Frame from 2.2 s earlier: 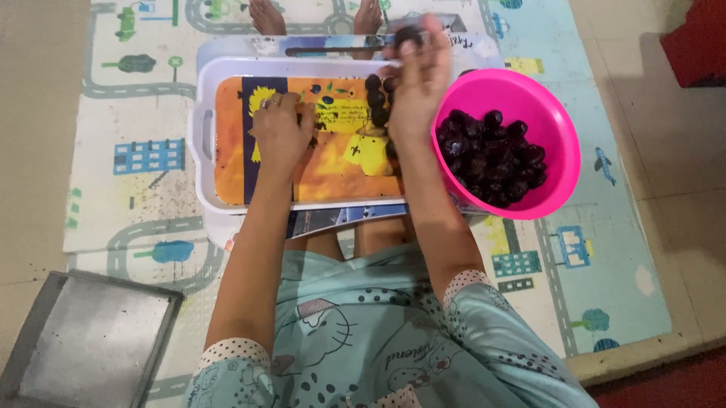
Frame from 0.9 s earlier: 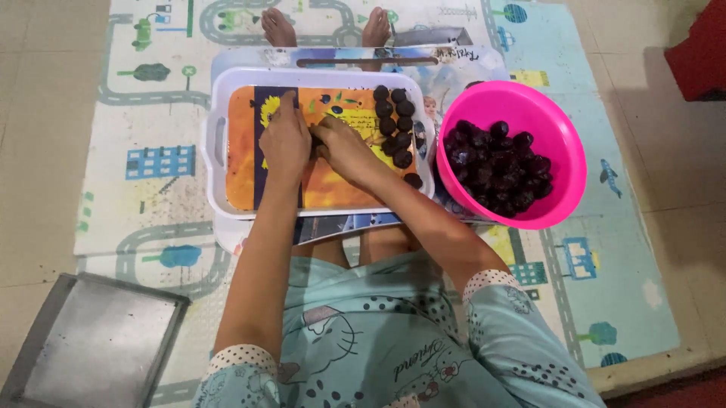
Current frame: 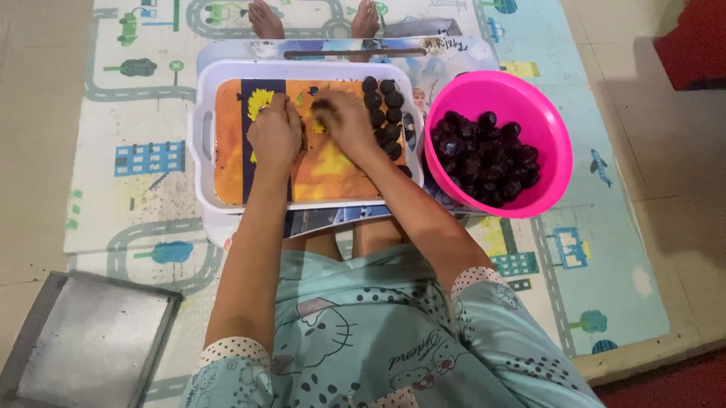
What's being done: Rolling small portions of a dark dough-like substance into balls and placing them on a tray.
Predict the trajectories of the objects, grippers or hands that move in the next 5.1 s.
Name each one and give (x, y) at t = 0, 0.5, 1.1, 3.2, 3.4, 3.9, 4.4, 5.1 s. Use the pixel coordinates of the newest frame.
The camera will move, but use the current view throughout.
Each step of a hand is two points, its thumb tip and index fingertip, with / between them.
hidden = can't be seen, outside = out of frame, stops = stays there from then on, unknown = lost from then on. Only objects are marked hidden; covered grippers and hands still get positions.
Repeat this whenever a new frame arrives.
dark dough ball: (322, 110) (332, 107) (328, 120) (318, 120) (315, 118) (306, 115) stops
left hand: (287, 106)/(286, 102) (301, 107)/(296, 104) (263, 108)/(262, 105) (426, 245)/(428, 239) (310, 105)/(308, 91) (293, 120)/(295, 116) stops
right hand: (313, 112)/(315, 102) (331, 114)/(332, 106) (324, 131)/(329, 123) (312, 129)/(311, 113) (300, 128)/(300, 117) (302, 125)/(305, 115) (303, 128)/(303, 109) (303, 122)/(305, 106)

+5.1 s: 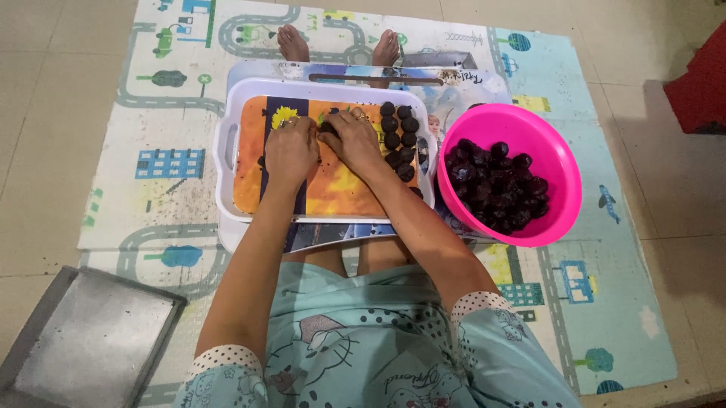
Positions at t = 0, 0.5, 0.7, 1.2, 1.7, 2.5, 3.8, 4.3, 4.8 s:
dark dough ball: (327, 128) (326, 129) (328, 127) (312, 144) (356, 131) (337, 111) (340, 115) (343, 117) (334, 115)
left hand: (309, 135)/(312, 127) (309, 136)/(312, 128) (308, 134)/(311, 127) (292, 126)/(298, 114) (290, 131)/(295, 117) (291, 127)/(295, 118) (315, 122)/(312, 123) (344, 136)/(337, 113) (335, 128)/(334, 109)
right hand: (320, 136)/(323, 120) (321, 135)/(323, 120) (325, 130)/(325, 115) (310, 150)/(309, 142) (357, 137)/(362, 134) (342, 121)/(341, 119) (334, 123)/(336, 107) (347, 101)/(342, 101) (327, 113)/(323, 108)

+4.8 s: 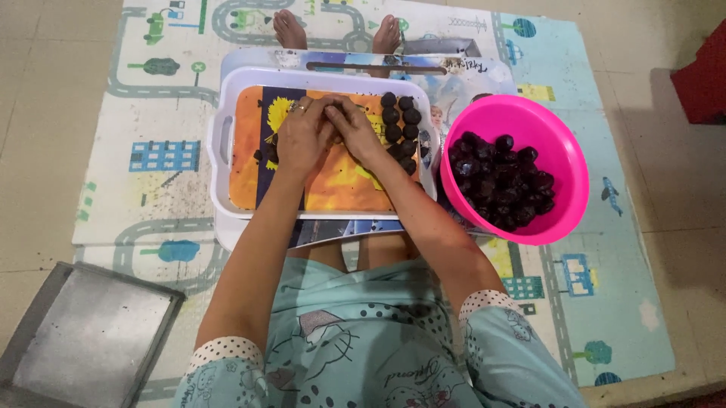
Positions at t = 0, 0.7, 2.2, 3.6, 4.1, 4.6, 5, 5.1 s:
right hand: (326, 108)/(322, 102) (353, 100)/(344, 108) (341, 108)/(335, 110) (340, 100)/(337, 103) (347, 96)/(341, 100) (339, 94)/(332, 87) (328, 111)/(324, 105) (325, 114)/(322, 108)

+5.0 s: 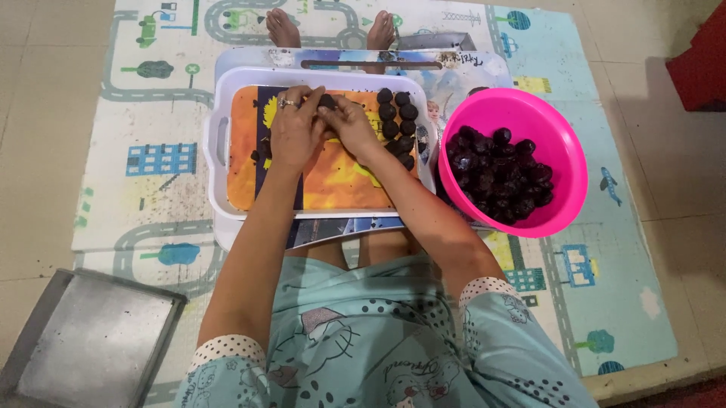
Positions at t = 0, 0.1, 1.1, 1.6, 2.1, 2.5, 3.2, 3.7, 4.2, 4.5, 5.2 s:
right hand: (323, 107)/(319, 101) (320, 110)/(317, 104) (321, 113)/(320, 108) (325, 105)/(320, 101) (330, 102)/(321, 105) (331, 100)/(324, 102) (327, 105)/(323, 104) (338, 96)/(327, 101) (327, 106)/(319, 102) stops

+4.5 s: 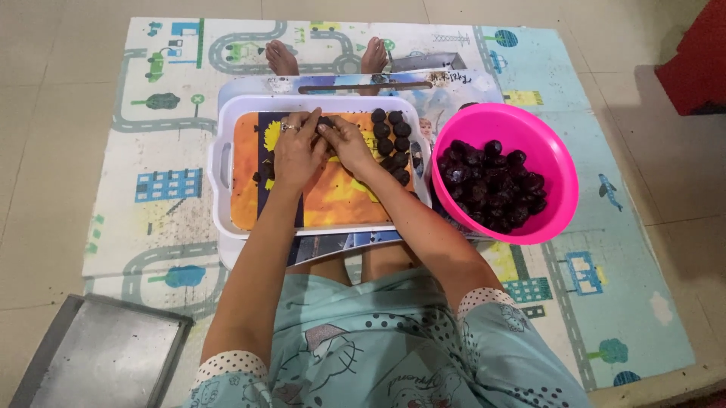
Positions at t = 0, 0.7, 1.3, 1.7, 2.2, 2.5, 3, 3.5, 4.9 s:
dark dough ball: (324, 124) (325, 124) (325, 124) (325, 123) (324, 123) (325, 124) (324, 124) (321, 127) (402, 63)
left hand: (325, 136)/(321, 112) (324, 139)/(319, 113) (324, 139)/(320, 113) (324, 138)/(319, 113) (324, 141)/(320, 115) (324, 140)/(320, 116) (324, 139)/(321, 116) (326, 142)/(322, 115) (316, 127)/(309, 100)
right hand: (321, 126)/(316, 124) (319, 127)/(314, 126) (319, 127)/(314, 127) (320, 126)/(315, 127) (319, 128)/(315, 128) (319, 127)/(315, 127) (320, 127)/(315, 129) (325, 121)/(317, 125) (400, 69)/(406, 57)

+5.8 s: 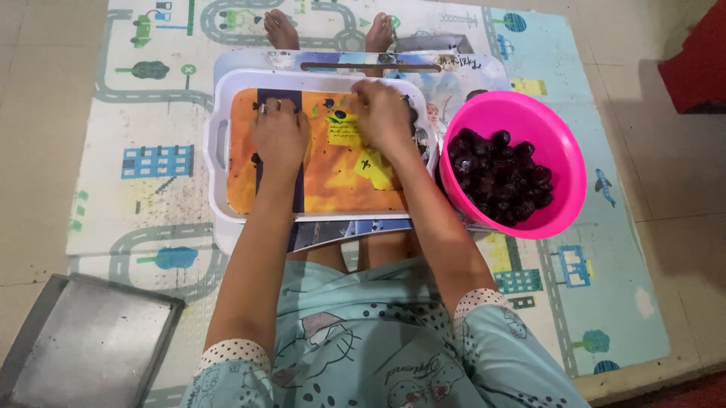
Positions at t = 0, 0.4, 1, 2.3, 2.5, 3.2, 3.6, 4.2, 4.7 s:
dark dough ball: (379, 80) (365, 93) stops
lump of dark dough: (292, 140) (305, 136) (318, 101) (325, 112) (328, 111) (315, 98) (313, 104) (287, 100) (286, 99)
left hand: (298, 111)/(290, 110) (297, 91)/(300, 86) (324, 109)/(319, 92) (320, 100)/(318, 111) (321, 102)/(318, 112) (323, 106)/(320, 94) (311, 102)/(312, 101) (300, 96)/(302, 97) (282, 92)/(284, 92)
right hand: (356, 103)/(353, 91) (289, 164)/(292, 114) (322, 120)/(326, 82) (318, 117)/(318, 104) (323, 112)/(321, 104) (325, 103)/(326, 80) (319, 112)/(319, 87) (337, 99)/(330, 88) (340, 92)/(327, 96)

